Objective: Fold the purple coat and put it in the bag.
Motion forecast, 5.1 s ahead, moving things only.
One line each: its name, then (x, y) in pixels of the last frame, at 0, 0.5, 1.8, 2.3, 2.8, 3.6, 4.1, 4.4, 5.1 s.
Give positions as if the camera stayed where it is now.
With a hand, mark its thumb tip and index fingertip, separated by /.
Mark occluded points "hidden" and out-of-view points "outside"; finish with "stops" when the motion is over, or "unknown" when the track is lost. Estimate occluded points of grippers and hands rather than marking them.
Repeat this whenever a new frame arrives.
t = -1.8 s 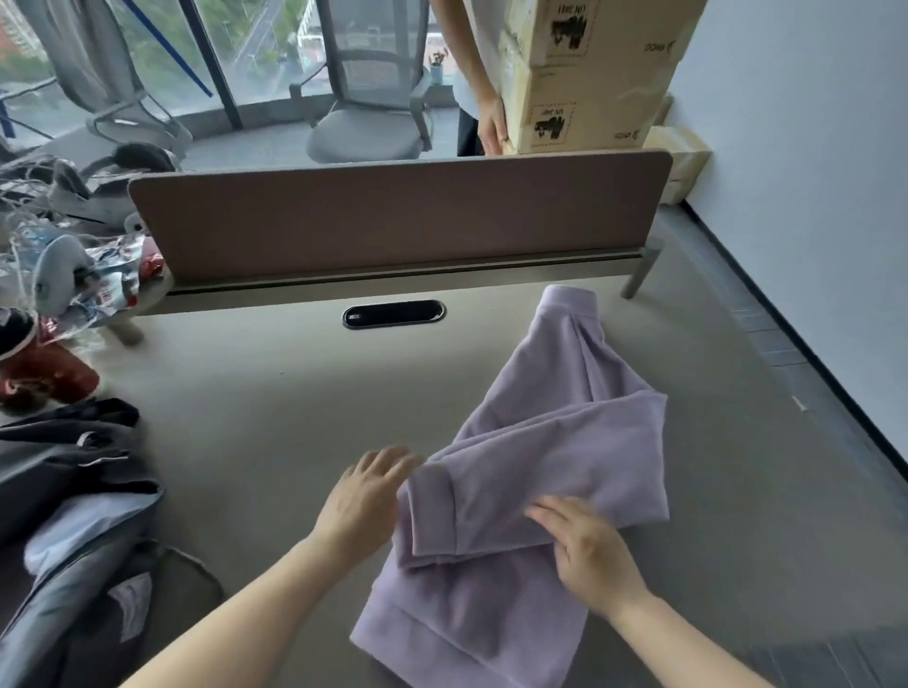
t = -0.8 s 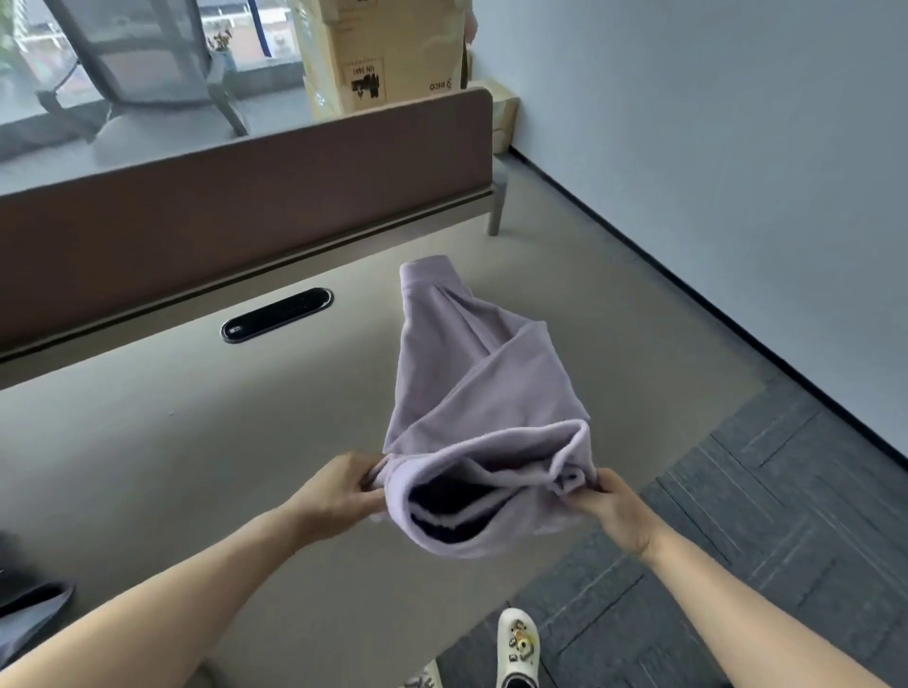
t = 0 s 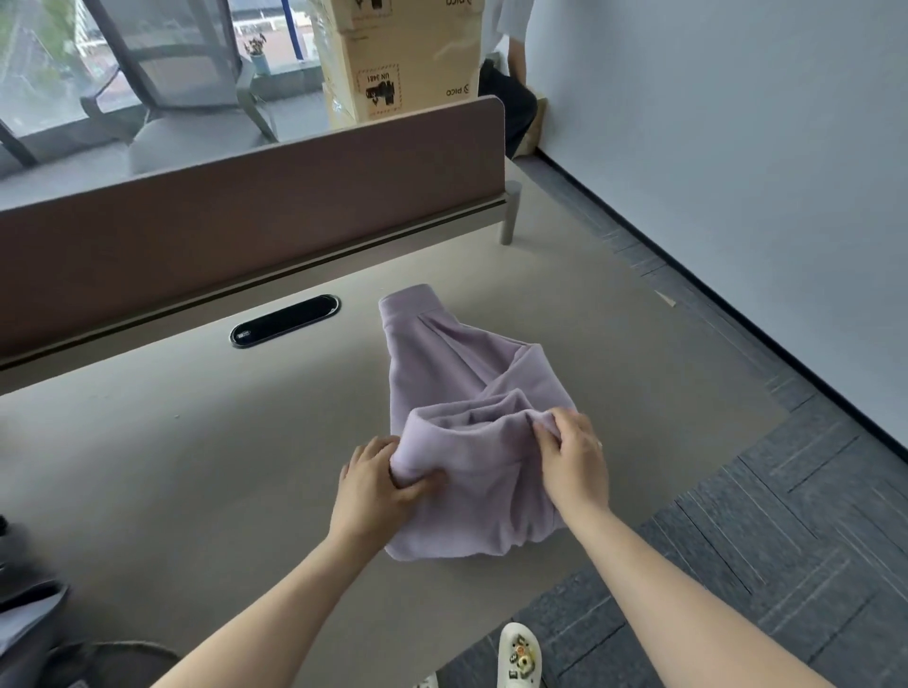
purple coat: (475, 437) (471, 442) (477, 433) (469, 465) (465, 456) (461, 449) (447, 446) (443, 442) (425, 451)
left hand: (439, 473)/(419, 459) (439, 490)/(436, 469) (392, 587)/(413, 472) (370, 518)/(387, 458) (393, 430)/(342, 411) (376, 453)/(367, 445) (383, 442)/(368, 427) (344, 454)/(342, 439) (317, 420)/(319, 448)
right hand: (543, 420)/(544, 435) (545, 418)/(555, 436) (528, 523)/(531, 462) (566, 481)/(551, 444) (520, 375)/(540, 359) (523, 388)/(523, 386) (514, 415)/(516, 423) (543, 368)/(540, 379) (481, 374)/(477, 373)

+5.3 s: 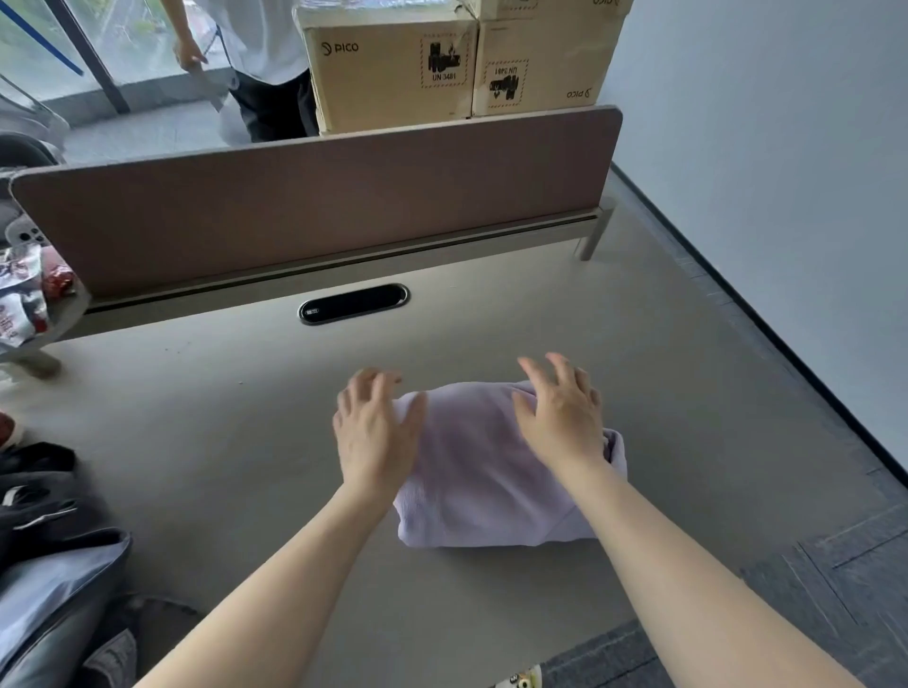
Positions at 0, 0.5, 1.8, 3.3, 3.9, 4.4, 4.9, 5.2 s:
purple coat: (490, 465) (482, 474) (264, 570) outside outside outside outside outside
dark gray duffel bag: (57, 575) (57, 575) (57, 575) outside outside outside outside outside
left hand: (417, 392)/(399, 381) (421, 436)/(394, 400) (159, 579)/(149, 567) outside outside outside outside outside
right hand: (520, 392)/(525, 361) (498, 424)/(508, 380) (286, 477)/(280, 492) outside outside outside outside/(15, 535) outside

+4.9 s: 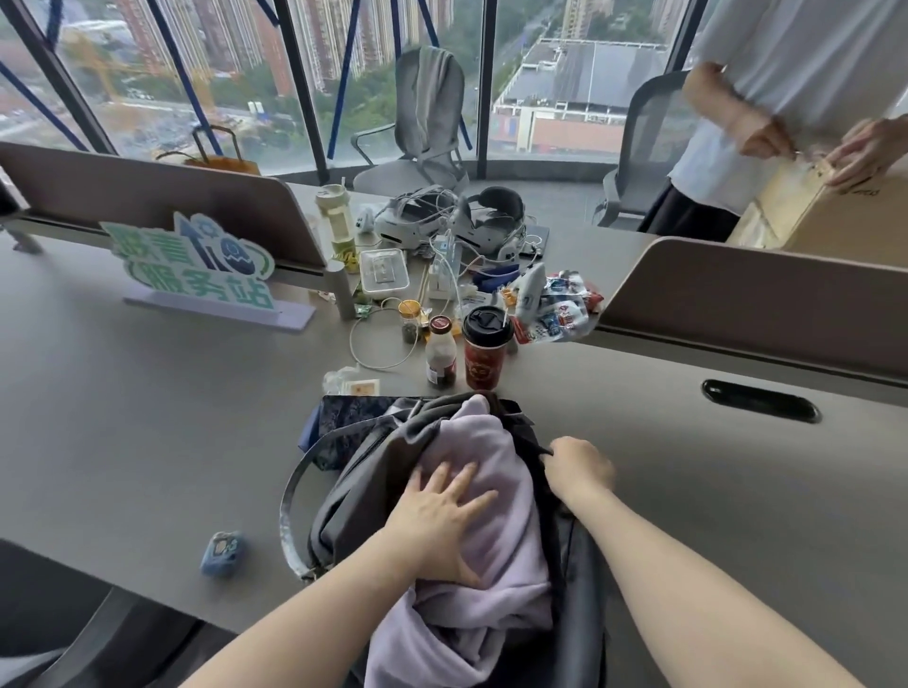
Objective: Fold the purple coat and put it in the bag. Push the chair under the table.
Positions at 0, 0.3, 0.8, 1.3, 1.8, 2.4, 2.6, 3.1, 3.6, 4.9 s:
purple coat: (480, 546) (476, 541) (464, 542) (448, 556) (451, 547) (464, 558) (473, 542) (468, 530) stops
dark gray duffel bag: (461, 546) (469, 533) (468, 540) (454, 558) (459, 559) (453, 576) (459, 584) (449, 581) (463, 565) (463, 565)
left hand: (482, 581)/(494, 486) (484, 584)/(489, 506) (398, 474)/(419, 437) (399, 503)/(408, 504) (350, 683)/(350, 627) (370, 662)/(388, 643) (442, 628)/(472, 591) (558, 571)/(563, 574) outside unknown
right hand: (545, 451)/(553, 463) (571, 414)/(583, 451) (548, 498)/(552, 443) (498, 537)/(485, 521) (446, 625)/(423, 532) (502, 666)/(532, 613) outside/(527, 670) (600, 677)/(584, 654) outside unknown

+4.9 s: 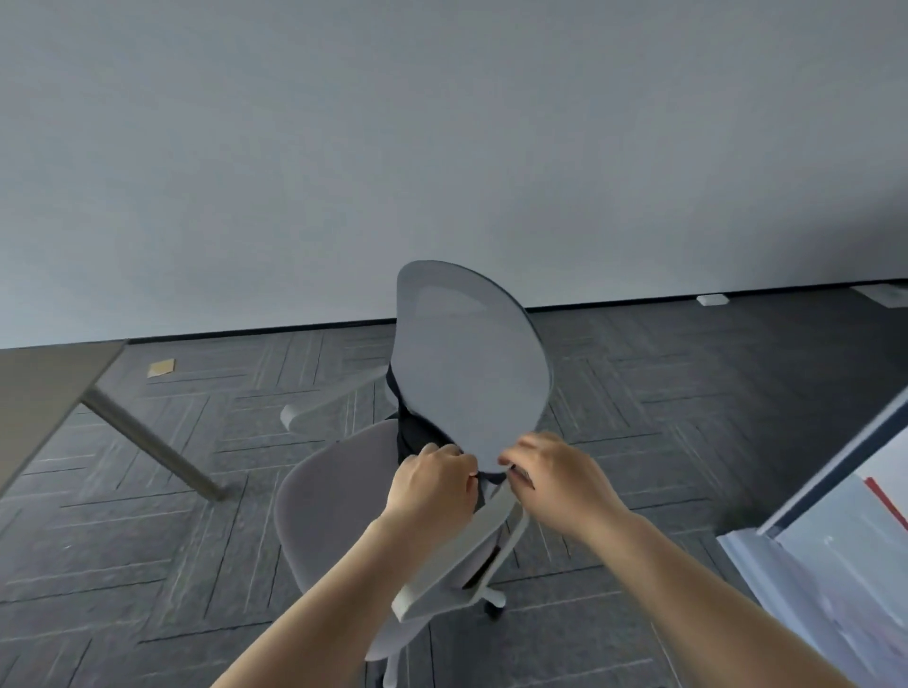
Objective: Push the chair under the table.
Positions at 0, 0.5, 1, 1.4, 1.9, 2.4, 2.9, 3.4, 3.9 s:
gray office chair with black strap: (418, 461) (418, 461) (418, 461) (418, 461) (415, 462) (414, 461) (341, 471) (248, 472) (141, 458)
left hand: (467, 467)/(475, 466) (517, 365)/(513, 370) (517, 302)/(509, 304) (489, 281)/(483, 291) (498, 267)/(486, 281) (477, 298)/(478, 311) (391, 342)/(380, 361) (256, 371)/(235, 395) (120, 383)/(81, 414)
right hand: (509, 463)/(498, 459) (562, 337)/(546, 339) (531, 279)/(520, 283) (496, 263)/(487, 262) (471, 267)/(453, 271) (452, 283)/(437, 283) (384, 306)/(369, 313) (263, 330)/(257, 334) (137, 341)/(136, 344)

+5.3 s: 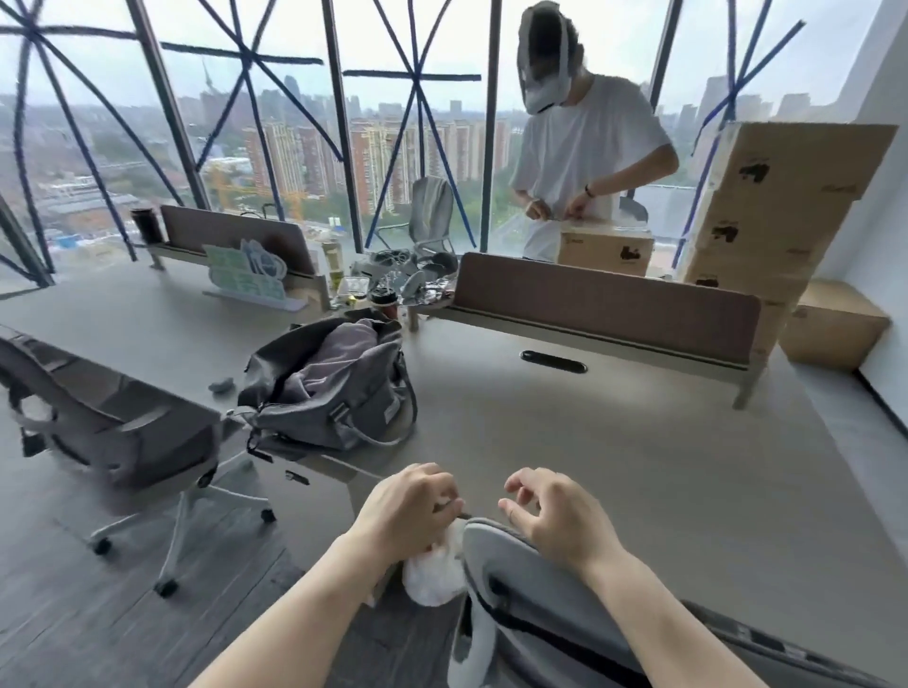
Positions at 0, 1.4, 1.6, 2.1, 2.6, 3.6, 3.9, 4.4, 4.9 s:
purple coat: (329, 362) (329, 362) (329, 362) (318, 347) (307, 337) outside outside outside outside
dark gray duffel bag: (326, 383) (322, 376) (336, 376) (337, 368) (323, 351) outside outside outside outside
left hand: (463, 497)/(455, 497) (288, 335)/(284, 323) (304, 339)/(302, 332) (298, 320)/(295, 326) (285, 300)/(277, 305) outside outside outside outside
right hand: (499, 501)/(504, 489) (355, 341)/(377, 332) (364, 346)/(392, 348) (386, 335)/(381, 345) (366, 312)/(365, 325) outside outside outside outside

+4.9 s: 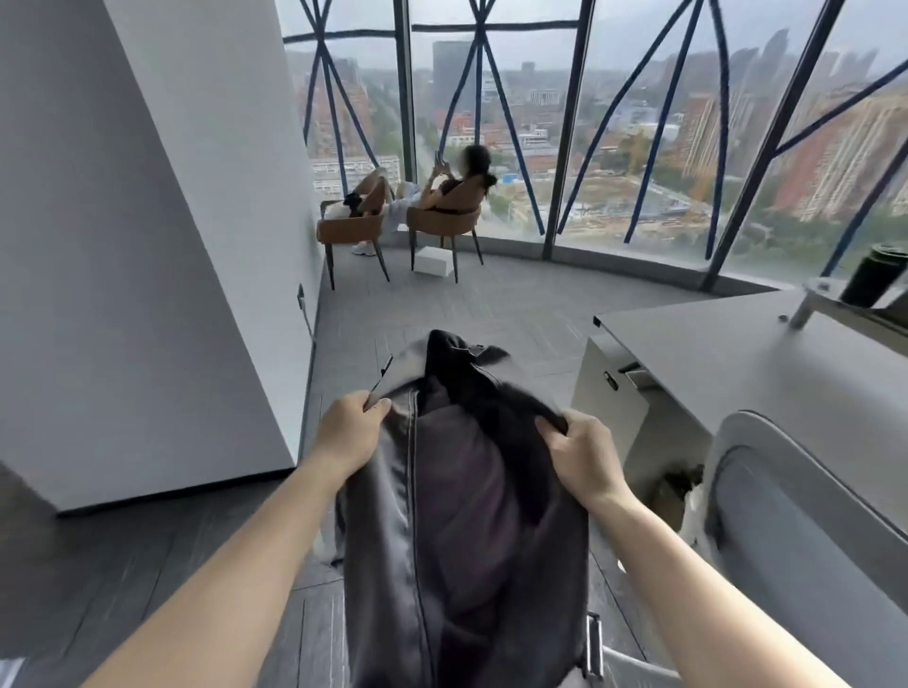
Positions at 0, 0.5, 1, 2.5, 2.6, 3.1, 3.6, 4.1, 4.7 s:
purple coat: (465, 504) (496, 333) (511, 264) (642, 201) (658, 200) (745, 195) (832, 201) (900, 234) (906, 283)
dark gray duffel bag: (465, 514) (496, 336) (508, 262) (636, 196) (652, 196) (737, 192) (820, 195) (891, 221) (904, 263)
left hand: (385, 399)/(367, 422) (443, 268)/(432, 271) (483, 216)/(474, 217) (648, 166)/(638, 168) (665, 167)/(655, 168) (763, 159)/(754, 165) (880, 164)/(869, 170) outside outside
right hand: (537, 419)/(543, 443) (539, 283)/(539, 297) (554, 231)/(552, 241) (681, 179)/(676, 188) (698, 180)/(691, 185) (793, 170)/(788, 180) (877, 175)/(859, 184) outside outside

